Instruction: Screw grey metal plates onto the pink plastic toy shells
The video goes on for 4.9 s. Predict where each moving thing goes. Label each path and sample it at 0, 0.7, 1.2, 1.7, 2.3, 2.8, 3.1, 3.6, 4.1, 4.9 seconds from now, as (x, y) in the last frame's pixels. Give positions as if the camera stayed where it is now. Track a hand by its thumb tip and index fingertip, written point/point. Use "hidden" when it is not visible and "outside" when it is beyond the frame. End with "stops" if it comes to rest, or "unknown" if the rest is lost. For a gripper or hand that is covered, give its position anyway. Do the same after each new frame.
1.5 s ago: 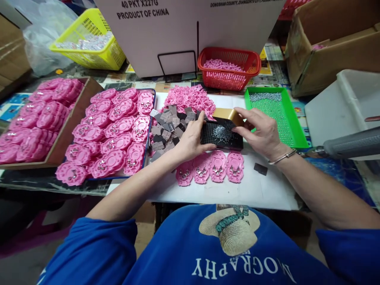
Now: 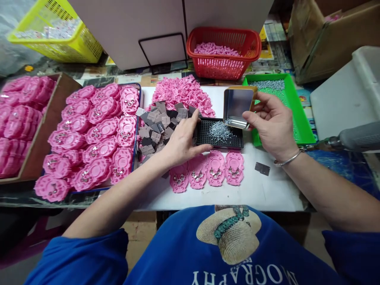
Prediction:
small gold metal tin: (239, 107) (229, 111) (250, 118) (285, 143) (320, 170) (329, 173) stops
black perforated screw tray: (219, 134) (219, 133) (218, 133) (223, 133) (222, 133) (227, 133) (233, 127) (232, 126) stops
left hand: (211, 149)/(202, 108) (210, 148)/(201, 108) (209, 146)/(201, 107) (222, 153)/(230, 129) (221, 149)/(225, 118) (227, 147)/(229, 107) (232, 141)/(235, 102) (231, 139)/(234, 103) (223, 140)/(226, 105) (202, 161)/(206, 131)
right hand: (242, 115)/(249, 92) (236, 126)/(235, 109) (261, 122)/(260, 105) unknown

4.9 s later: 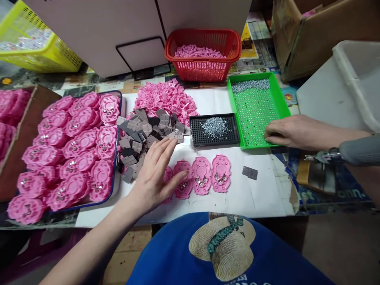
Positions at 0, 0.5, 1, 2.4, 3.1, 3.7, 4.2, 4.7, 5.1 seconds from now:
black perforated screw tray: (214, 130) (214, 130) (214, 130) (214, 130) (214, 130) (214, 130) (214, 120) (216, 112) (211, 130)
left hand: (183, 171)/(181, 140) (184, 192)/(174, 155) (191, 196)/(185, 163) (201, 172)/(202, 154) (199, 171)/(204, 152) (187, 164)/(186, 146) (178, 148)/(181, 135) unknown

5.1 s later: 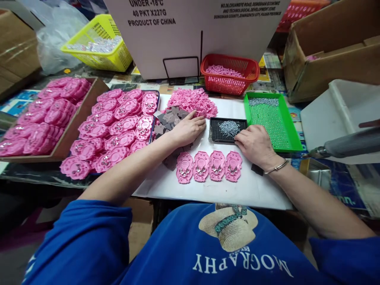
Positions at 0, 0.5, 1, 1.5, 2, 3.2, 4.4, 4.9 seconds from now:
grey metal plate: (257, 169) (257, 169) (257, 169) (258, 165) (239, 184) (228, 178) (220, 164) (220, 164)
left hand: (201, 131)/(208, 127) (192, 156)/(198, 146) (188, 160)/(189, 149) (208, 161)/(209, 151) (244, 184)/(238, 165) (231, 177)/(229, 166) (211, 138)/(212, 139) (211, 139)/(212, 139)
right hand: (236, 139)/(237, 142) (233, 170)/(232, 159) (257, 163)/(251, 156) (260, 169)/(258, 168) (245, 181)/(238, 178) (264, 138)/(259, 134) (232, 131)/(230, 129) (224, 129)/(216, 129)

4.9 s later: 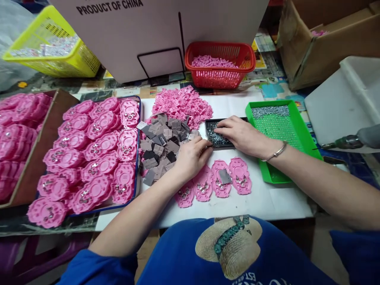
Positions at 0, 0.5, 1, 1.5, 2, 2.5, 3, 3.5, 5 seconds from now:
right hand: (224, 133)/(214, 133) (237, 134)/(235, 135) (242, 150)/(240, 155) (243, 147)/(243, 151) (240, 150)/(240, 156) (235, 136)/(233, 139) (234, 132)/(221, 132) (210, 161)/(216, 132) (207, 167)/(210, 136)

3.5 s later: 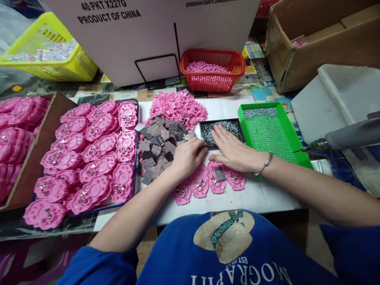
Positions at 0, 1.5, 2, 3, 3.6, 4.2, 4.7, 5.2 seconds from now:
right hand: (205, 159)/(210, 133) (202, 166)/(205, 137) (219, 158)/(224, 132) (209, 162)/(205, 135) (229, 160)/(216, 141) (226, 154)/(214, 139) (216, 140)/(213, 141) (210, 136)/(209, 137)

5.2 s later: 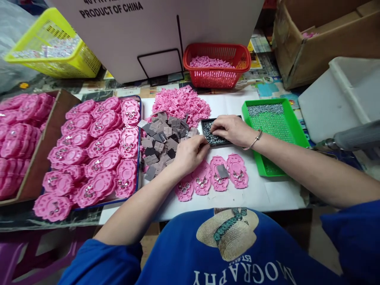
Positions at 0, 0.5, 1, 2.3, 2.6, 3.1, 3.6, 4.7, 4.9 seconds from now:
right hand: (214, 132)/(213, 134) (214, 144)/(209, 132) (220, 147)/(223, 125) (204, 146)/(206, 127) (210, 149)/(212, 126) (206, 159)/(211, 132) (236, 135)/(234, 132) (207, 135)/(204, 132) (218, 137)/(215, 136)

